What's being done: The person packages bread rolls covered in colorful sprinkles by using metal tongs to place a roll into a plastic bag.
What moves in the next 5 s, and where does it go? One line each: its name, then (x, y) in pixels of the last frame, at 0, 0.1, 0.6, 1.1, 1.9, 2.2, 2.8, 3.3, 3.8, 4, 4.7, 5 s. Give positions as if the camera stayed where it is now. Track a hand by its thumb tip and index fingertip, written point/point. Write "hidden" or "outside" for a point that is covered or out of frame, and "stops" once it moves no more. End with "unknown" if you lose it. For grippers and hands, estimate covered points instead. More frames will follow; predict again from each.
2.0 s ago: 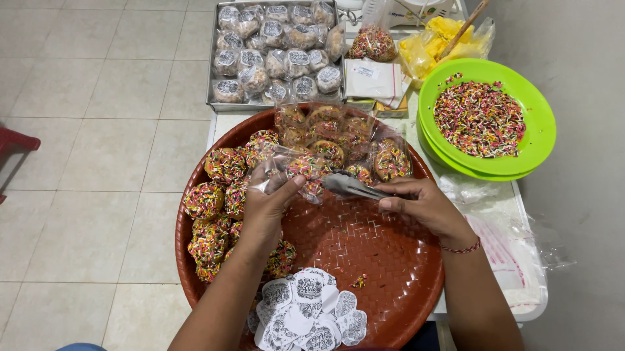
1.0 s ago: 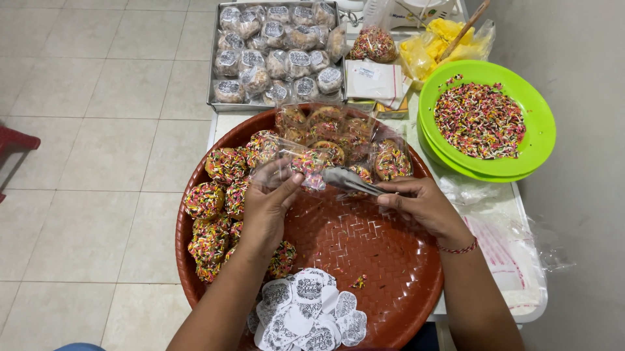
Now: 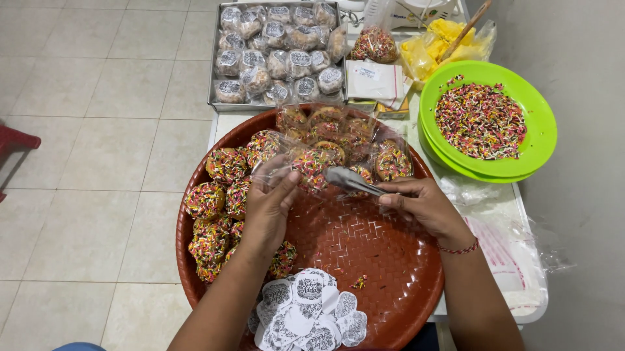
metal tongs: (361, 183) (359, 186) (358, 190) (357, 190) (356, 194) (356, 194) (353, 195) (355, 191) (357, 192) (357, 191) (357, 188) (354, 194)
left hand: (297, 173)/(283, 158) (301, 174)/(288, 157) (306, 179)/(290, 162) (309, 178)/(295, 160) (301, 175)/(287, 160) (306, 176)/(292, 159) (298, 174)/(289, 159) (301, 175)/(286, 158) (307, 178)/(294, 154) (309, 180)/(295, 155) (303, 175)/(290, 159) (299, 174)/(285, 161)

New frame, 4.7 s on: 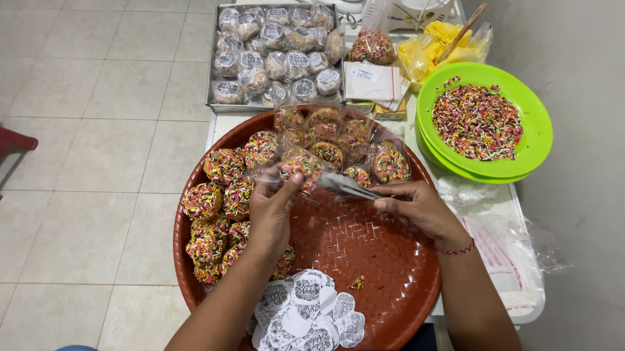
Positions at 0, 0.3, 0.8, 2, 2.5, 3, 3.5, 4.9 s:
sprinkle-covered bread roll: (301, 170) (300, 169) (302, 169) (304, 169) (302, 168) (297, 167) (303, 175) (305, 189)
clear plastic bag: (292, 172) (292, 171) (295, 170) (300, 170) (300, 169) (296, 166) (302, 175) (308, 191)
left hand: (302, 176)/(289, 160) (298, 175)/(284, 162) (304, 179)/(288, 164) (311, 184)/(298, 186) (311, 180)/(302, 177) (302, 178)/(286, 171) (282, 173)/(292, 169) (318, 192)/(306, 177)

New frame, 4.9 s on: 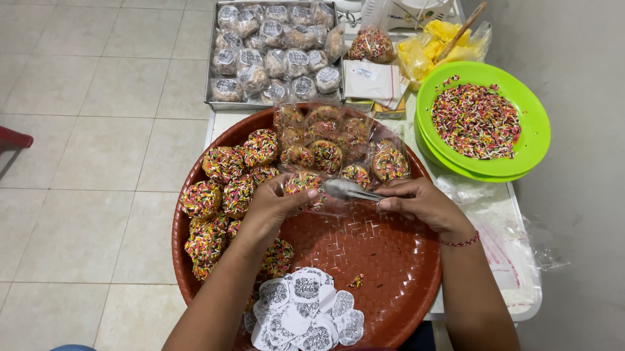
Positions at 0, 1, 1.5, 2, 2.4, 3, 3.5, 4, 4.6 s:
metal tongs: (359, 192) (360, 209) (357, 231) (356, 240) (357, 242) (358, 227) stops
sprinkle-covered bread roll: (304, 187) (273, 166) (282, 165) (323, 177) stops
clear plastic bag: (307, 190) (280, 162) (282, 162) (321, 177) (325, 171) stops
left hand: (317, 190)/(304, 176) (268, 165)/(268, 155) (287, 178)/(266, 161) (318, 196)/(316, 171) (317, 183)/(306, 152) (161, 196)/(158, 194) (152, 219)/(142, 213) (169, 223)/(159, 208) (191, 224)/(174, 202)
right hand: (379, 204)/(372, 186) (375, 222)/(366, 201) (371, 242)/(362, 227) (370, 251)/(358, 233) (372, 252)/(358, 227) (374, 245)/(354, 202) (364, 216)/(363, 204) (372, 199)/(375, 200) (368, 204)/(370, 204)

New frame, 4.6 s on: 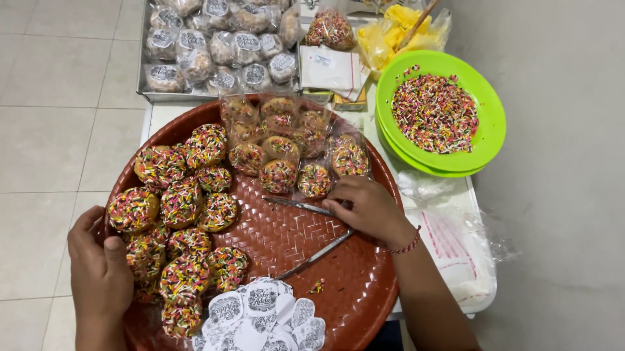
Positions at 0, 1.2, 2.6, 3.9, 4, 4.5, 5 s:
metal tongs: (322, 230) (322, 230) (322, 230) (322, 230) (322, 230) (322, 230) (306, 224)
clear plastic bag: hidden hidden (447, 206) (292, 202) (291, 203) (279, 187) (224, 152)
left hand: (111, 239)/(94, 211) (100, 232)/(88, 210) (240, 256)/(197, 182) (291, 208)/(293, 190) (288, 206)/(292, 191) (264, 194)/(271, 193) (210, 156)/(215, 160)
right hand: (324, 203)/(328, 202) (393, 190)/(394, 184) (440, 229)/(438, 226) (301, 197)/(299, 190) (301, 198)/(296, 193) (295, 199)/(295, 196) (305, 276)/(293, 192)

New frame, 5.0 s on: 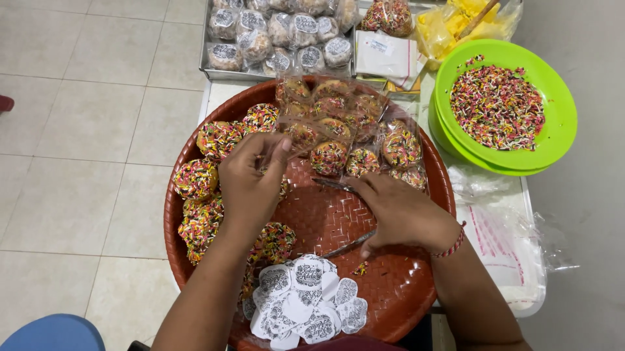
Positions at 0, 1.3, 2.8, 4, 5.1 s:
metal tongs: (356, 213) (306, 233) (403, 212) (394, 208) (395, 184)
clear plastic bag: (298, 137) (270, 145) (304, 149) (307, 147) (329, 172)
sprinkle-covered bread roll: (279, 187) (279, 187) (344, 214) (347, 210) (351, 174)
left hand: (285, 139)/(288, 144) (254, 150)/(259, 145) (289, 158)/(291, 157) (295, 156)/(297, 153) (307, 169)/(317, 169)
right hand: (358, 261)/(348, 181) (311, 256)/(299, 218) (431, 221)/(421, 218) (410, 222)/(399, 186) (412, 204)/(405, 174)

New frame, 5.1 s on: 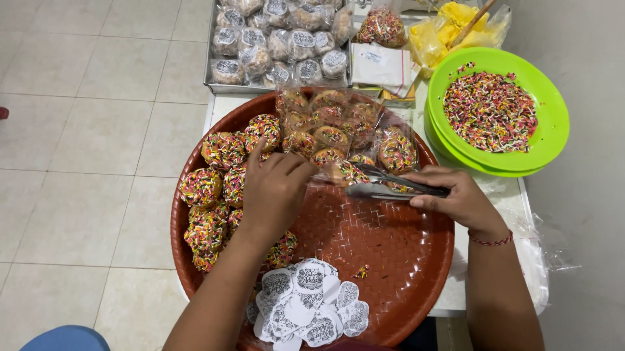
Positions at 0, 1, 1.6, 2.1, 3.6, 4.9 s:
clear plastic bag: (327, 174) (328, 173) (341, 172) (326, 166) (315, 168) (314, 167)
sprinkle-covered bread roll: (349, 175) (344, 182) (350, 174) (336, 168) (328, 169) (325, 168)
left hand: (306, 171)/(315, 171) (328, 175)/(335, 169) (327, 199)/(339, 154) (318, 170)/(309, 142) (314, 171)/(302, 152) (315, 172)/(302, 150)
right hand: (409, 203)/(401, 175) (405, 207)/(399, 175) (407, 203)/(403, 171) (401, 202)/(401, 166) (401, 201)/(401, 162) (408, 192)/(400, 172)

